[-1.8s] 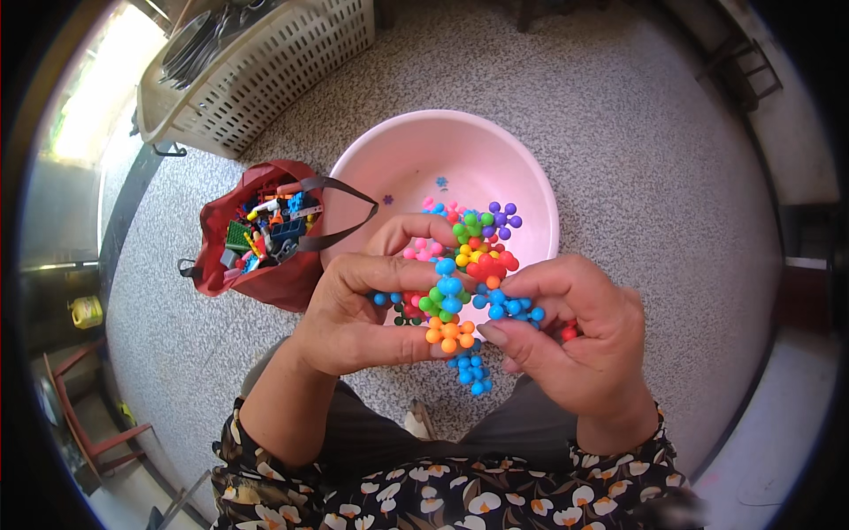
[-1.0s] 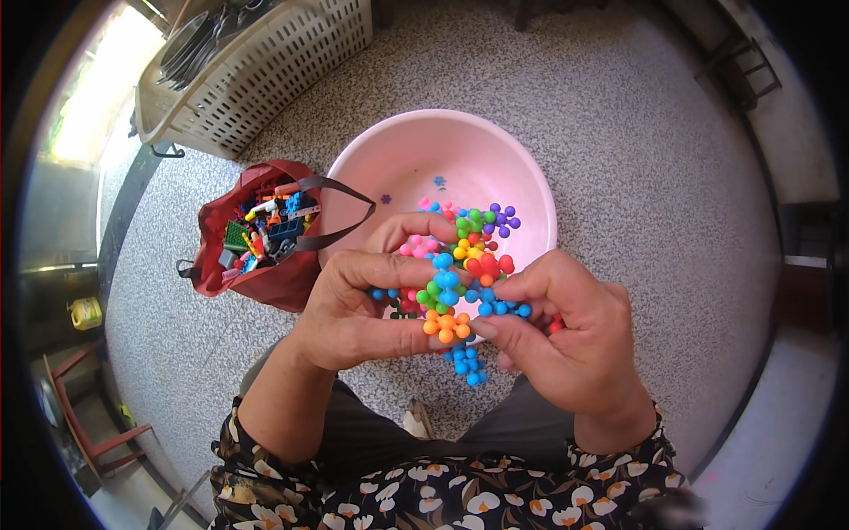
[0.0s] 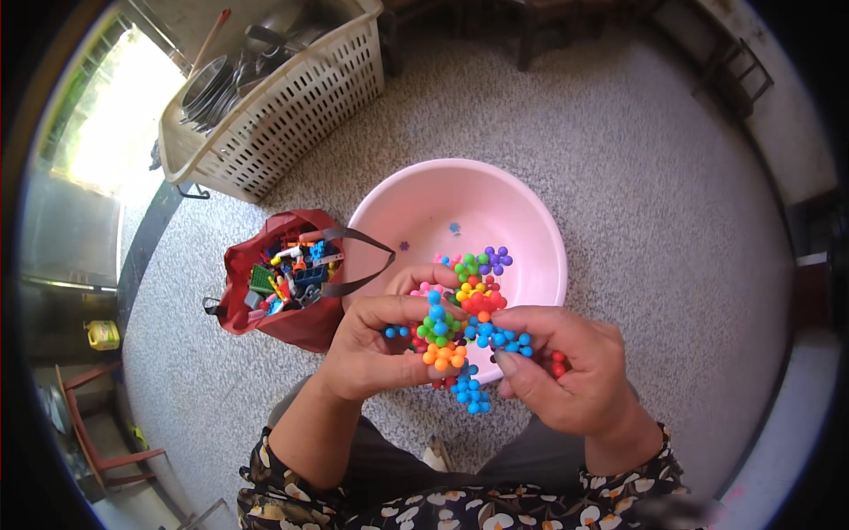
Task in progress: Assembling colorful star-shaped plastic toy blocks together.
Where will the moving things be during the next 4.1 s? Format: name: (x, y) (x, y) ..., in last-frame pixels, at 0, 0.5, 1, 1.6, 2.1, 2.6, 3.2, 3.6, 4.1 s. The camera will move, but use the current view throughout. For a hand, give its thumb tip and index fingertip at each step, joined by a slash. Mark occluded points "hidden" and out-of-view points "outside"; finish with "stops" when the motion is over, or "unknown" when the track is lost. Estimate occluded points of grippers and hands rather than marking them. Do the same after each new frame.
large multicolored star block assembly: (447, 325) (451, 340) (443, 353) (435, 377) (448, 404) (453, 400) (459, 371) (454, 370) (463, 366)
small yellow, orange, red and blue star cluster: (484, 314) (503, 318) (571, 338) (611, 325) (607, 322) (597, 337) (557, 368) (548, 390) (507, 380)
left hand: (441, 380)/(458, 320) (441, 393)/(458, 326) (406, 401)/(434, 324) (381, 308)/(461, 296) (404, 340)/(477, 325) (452, 334)/(492, 331) (418, 344)/(450, 299) (414, 399)/(454, 313) (423, 456)/(467, 327)
right hand: (505, 361)/(504, 321) (518, 361)/(522, 329) (588, 352)/(583, 309) (624, 332)/(576, 265) (628, 329)/(595, 274) (622, 346)/(599, 297) (548, 389)/(577, 351) (544, 413)/(554, 384) (500, 397)/(527, 389)

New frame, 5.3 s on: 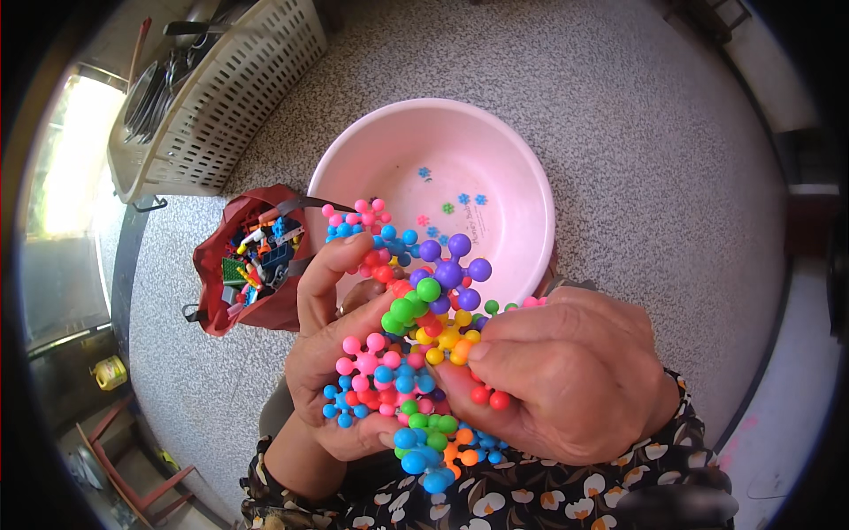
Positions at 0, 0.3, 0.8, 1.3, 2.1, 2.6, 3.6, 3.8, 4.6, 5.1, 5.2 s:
large multicolored star block assembly: (409, 347) (405, 342) (405, 338) (385, 350) (405, 396) (387, 282) (403, 158) (473, 174) (474, 250) (440, 302) (446, 297)
small yellow, orange, red and blue star cluster: (464, 355) (458, 351) (459, 343) (433, 364) (424, 428) (405, 249) (416, 75) (499, 93) (439, 199) (427, 241) (431, 237)
blue star block: hidden hidden hidden hidden (539, 322) (530, 208) (498, 249) hidden hidden hidden hidden
red star block: hidden hidden hidden hidden (559, 314) (550, 226) hidden hidden hidden hidden hidden
left hand: (403, 429)/(397, 273) (374, 365)/(384, 256) (391, 357)/(393, 250) (356, 341)/(392, 219) (296, 366)/(409, 335) (269, 265)/(374, 225) (241, 273)/(343, 128) (243, 279)/(341, 143) (296, 319)/(288, 207) (237, 299)/(319, 228) (235, 298)/(334, 215)
right hand: (451, 368)/(491, 356) (451, 359)/(486, 349) (456, 346)/(484, 339) (490, 387)/(488, 316) (471, 376)/(470, 328) (534, 182)/(507, 162) (437, 258)/(441, 219) (442, 268)/(437, 229) (451, 339)/(415, 276) (475, 272)/(416, 261) (467, 284)/(426, 267)

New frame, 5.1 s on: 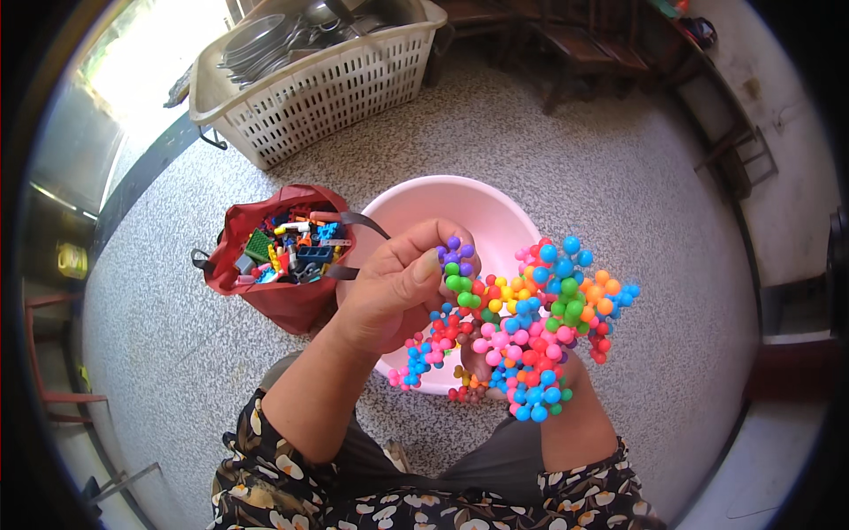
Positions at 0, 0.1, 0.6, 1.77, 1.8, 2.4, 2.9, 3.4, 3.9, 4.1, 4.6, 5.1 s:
large multicolored star block assembly: (515, 325) (514, 324) (527, 308) (456, 244) (451, 239) (471, 256) (484, 281) (485, 278) (487, 276) (494, 283) (502, 279) (503, 276)
small yellow, orange, red and blue star cluster: (521, 285) (519, 285) (527, 256) (416, 205) (412, 202) (445, 196) (468, 219) (482, 212) (484, 215) (492, 227) (498, 234) (499, 229)
blue star block: hidden hidden hidden (525, 314) (522, 308) hidden hidden (580, 291) (575, 329) (547, 320) (531, 319) (533, 309)
left hand: (417, 262)/(470, 248) (422, 261)/(483, 245) (400, 224)/(518, 258) (378, 212)/(458, 213) (383, 212)/(456, 205) (401, 217)/(490, 230) (379, 236)/(502, 241) (470, 308)/(504, 247) (475, 315)/(488, 242) (478, 326)/(486, 246) (496, 322)/(481, 235) (496, 312)/(467, 221)
right hand: (528, 318)/(480, 301) (513, 327)/(478, 309) (522, 390)/(488, 321) (527, 296)/(508, 275) (527, 294)/(512, 273) (558, 285)/(539, 264) (564, 281)/(552, 263) (593, 292)/(583, 267) (578, 327)/(586, 311) (555, 321)/(567, 304) (550, 321)/(550, 308) (542, 309)/(547, 295)

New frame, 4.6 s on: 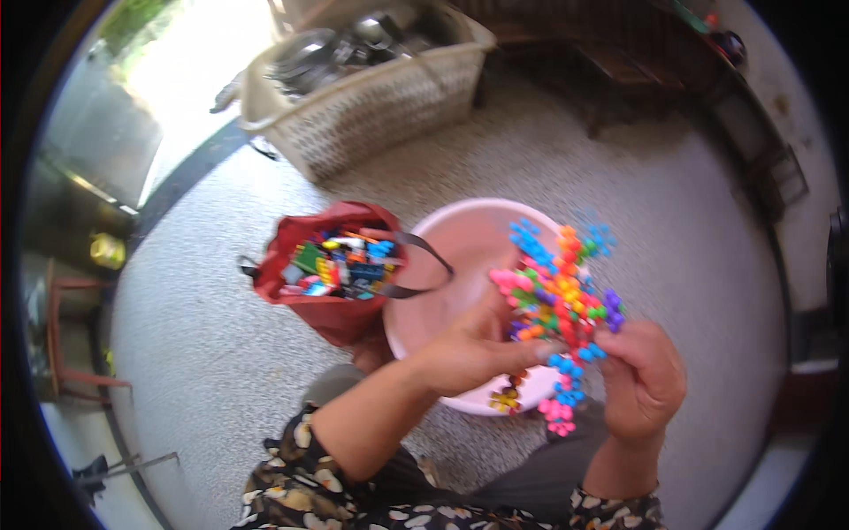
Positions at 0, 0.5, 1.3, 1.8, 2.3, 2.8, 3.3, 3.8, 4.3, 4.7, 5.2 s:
blue star block: (592, 351) (592, 341) (587, 338) (589, 337) (580, 337) (583, 349) (600, 346) (593, 342) (588, 348) (587, 350) (597, 345)
left hand: (559, 351)/(546, 267) (558, 342)/(532, 252) (564, 336)/(552, 263) (568, 332)/(557, 262) (562, 337)/(538, 253) (556, 342)/(547, 270) (569, 344)/(556, 265) (566, 341)/(550, 261) (558, 348)/(537, 255) (558, 350)/(537, 260) (559, 346)/(536, 252)
right hand: (607, 353)/(610, 341) (600, 341)/(605, 328) (605, 337)/(601, 324) (617, 345)/(596, 321) (606, 335)/(590, 322) (602, 344)/(588, 334) (607, 356)/(599, 330) (595, 354)/(598, 320) (592, 355)/(590, 336) (586, 354)/(590, 346) (622, 354)/(598, 332)

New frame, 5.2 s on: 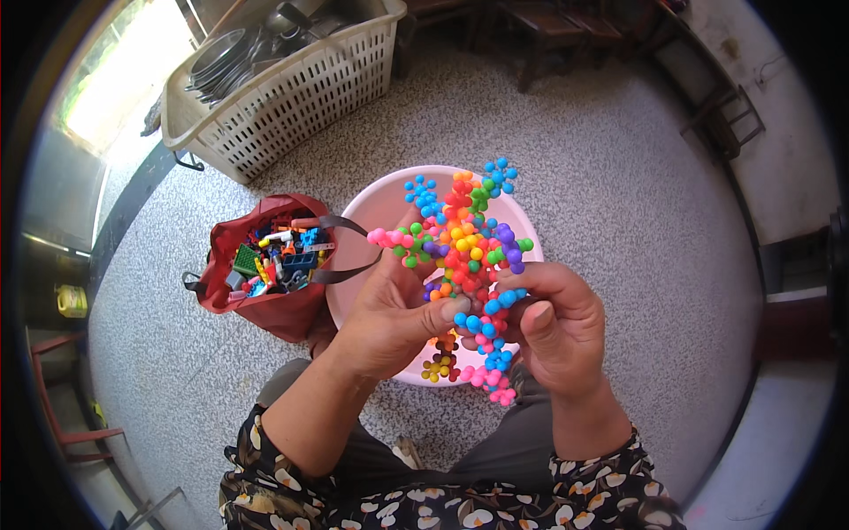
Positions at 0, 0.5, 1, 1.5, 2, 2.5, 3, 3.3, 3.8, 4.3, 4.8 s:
large multicolored star block assembly: (466, 265) (457, 261) (462, 267) (463, 270) (461, 269) (461, 268) (460, 263) (452, 256) (431, 240) (433, 262) (440, 266)
small yellow, orange, red and blue star cluster: (458, 217) (445, 217) (453, 224) (454, 227) (453, 226) (451, 225) (450, 220) (438, 215) (406, 190) (401, 190) (419, 206)
blue star block: (505, 301) (504, 293) (504, 303) (505, 309) (499, 313) (498, 310) (503, 295) (497, 273) (467, 242) (454, 284) (481, 296)
red star block: hidden hidden hidden hidden hidden hidden (518, 324) (521, 318) (527, 309) (536, 286) (544, 263)
left hand: (465, 308)/(435, 211) (460, 301)/(438, 216) (470, 309)/(414, 204) (472, 310)/(418, 209) (474, 309)/(423, 207) (473, 305)/(424, 208) (468, 300)/(417, 207) (461, 285)/(421, 216) (423, 254)/(438, 215) (421, 299)/(453, 227) (446, 314)/(462, 235)
right hand: (536, 308)/(507, 285) (527, 275)/(499, 262) (515, 286)/(501, 260) (512, 293)/(502, 271) (508, 300)/(510, 284) (505, 294)/(505, 279) (516, 281)/(497, 261) (514, 272)/(488, 250) (547, 247)/(498, 251) (516, 255)/(509, 243) (552, 267)/(535, 250)

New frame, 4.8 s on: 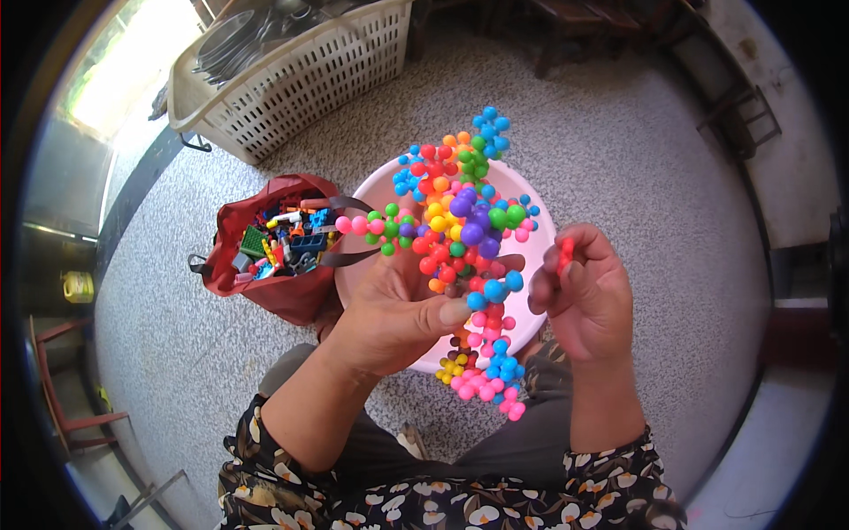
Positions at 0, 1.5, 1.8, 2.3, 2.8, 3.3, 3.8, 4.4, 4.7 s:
large multicolored star block assembly: (458, 252) (405, 245) (409, 247) (440, 238) (435, 242) (432, 248) stops
small yellow, orange, red and blue star cluster: (436, 185) (364, 222) (367, 221) (425, 215) (422, 214) (402, 196) (412, 208) (427, 210) (418, 216)
blue star block: (501, 286) (475, 246) (481, 243) (517, 247) (511, 261) (502, 267) (512, 266) stops
red star block: (566, 253) (493, 313) (500, 308) (498, 304) (502, 307) (528, 302) (506, 317) (501, 312) (497, 311)
left hand: (464, 306)/(482, 219) (459, 286)/(450, 219) (454, 297)/(459, 227) (464, 291)/(462, 221) (453, 294)/(449, 228) (409, 271)/(446, 230) (405, 283)/(441, 234) (417, 290)/(432, 238) (397, 292)/(418, 235)
right hand: (576, 258)/(557, 238) (488, 345)/(518, 308) (496, 334)/(518, 303) (501, 320)/(517, 301) (506, 328)/(517, 308) (537, 322)/(541, 293) (510, 341)/(525, 313) (506, 332)/(516, 309) (504, 332)/(516, 308)

